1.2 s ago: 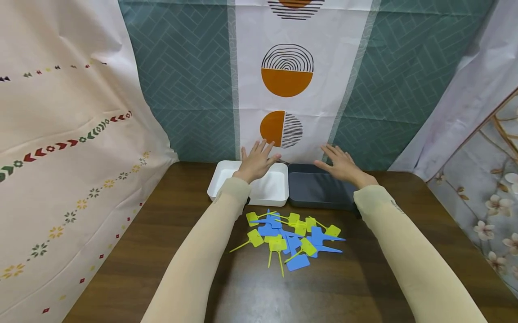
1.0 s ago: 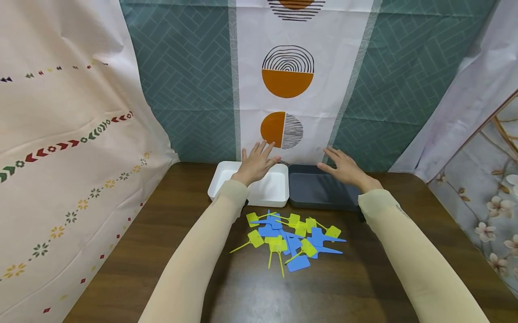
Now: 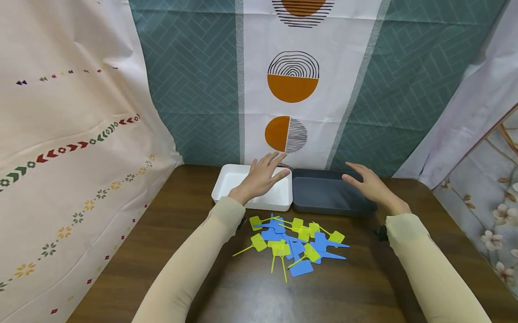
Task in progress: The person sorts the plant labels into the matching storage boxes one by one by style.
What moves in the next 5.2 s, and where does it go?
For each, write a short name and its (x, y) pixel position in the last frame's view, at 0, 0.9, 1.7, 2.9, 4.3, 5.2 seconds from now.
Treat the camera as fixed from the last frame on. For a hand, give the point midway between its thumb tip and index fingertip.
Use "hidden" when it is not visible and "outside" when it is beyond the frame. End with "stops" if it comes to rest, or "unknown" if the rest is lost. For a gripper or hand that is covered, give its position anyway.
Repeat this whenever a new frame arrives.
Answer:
left hand: (285, 163) (294, 183) (305, 208) unknown
right hand: (343, 170) (360, 175) (368, 182) (371, 189) (369, 196) (369, 196)

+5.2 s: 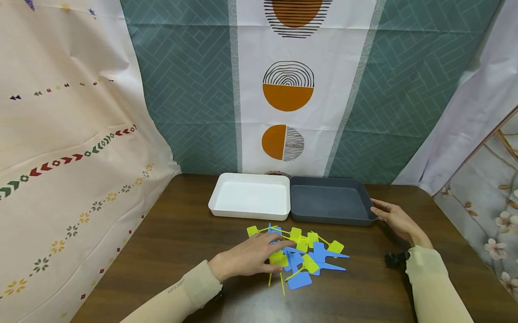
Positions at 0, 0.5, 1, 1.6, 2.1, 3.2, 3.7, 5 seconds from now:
yellow plant label: (278, 261) (280, 262) (280, 263) (280, 265) (281, 265) (277, 246) (270, 224) (252, 184)
left hand: (286, 259) (286, 262) (283, 266) (282, 267) (283, 265) (278, 248) (270, 227) (251, 185)

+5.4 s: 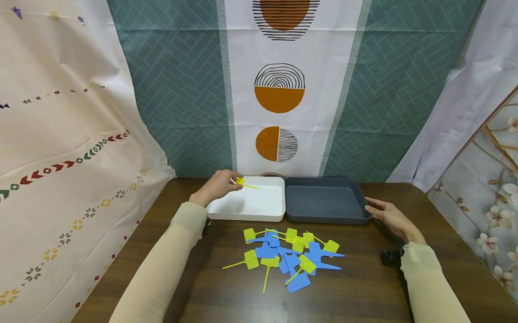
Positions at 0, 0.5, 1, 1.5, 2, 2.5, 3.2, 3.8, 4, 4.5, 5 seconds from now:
yellow plant label: (240, 182) (238, 182) (238, 183) (238, 184) (239, 197) stops
left hand: (240, 184) (236, 184) (236, 185) (235, 186) (234, 186) (236, 185) (246, 190) (255, 197) (259, 200) (264, 207) (269, 217)

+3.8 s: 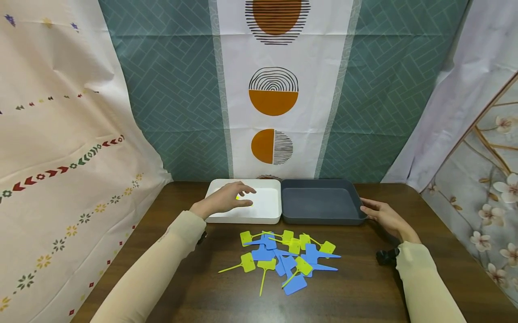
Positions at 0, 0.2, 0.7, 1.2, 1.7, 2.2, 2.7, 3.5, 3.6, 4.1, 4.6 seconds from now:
left hand: (251, 199) (254, 203) (259, 209) (264, 219) (267, 233) (264, 242) (261, 244) (260, 240) (260, 240) (259, 238) (258, 235)

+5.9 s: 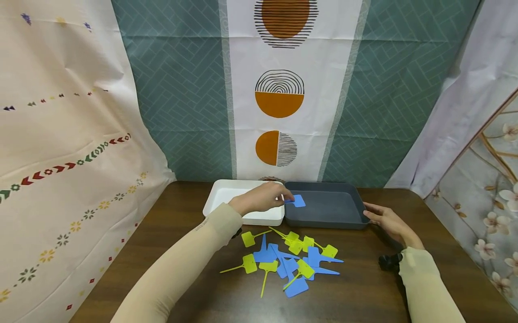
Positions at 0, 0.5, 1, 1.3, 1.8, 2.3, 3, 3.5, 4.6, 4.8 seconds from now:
blue T-shaped plant label: (297, 201) (304, 196) (308, 197) (311, 195) (313, 197) (314, 196) (319, 197) (318, 213) stops
left hand: (286, 203) (293, 198) (297, 198) (302, 196) (304, 196) (305, 196) (311, 196) stops

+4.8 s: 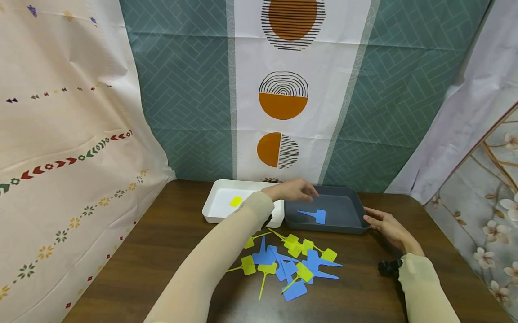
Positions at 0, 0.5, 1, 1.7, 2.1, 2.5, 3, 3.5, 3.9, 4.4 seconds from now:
left hand: (313, 200) (308, 208) (304, 216) (294, 232) (290, 241) (287, 244) (287, 243) (286, 241) stops

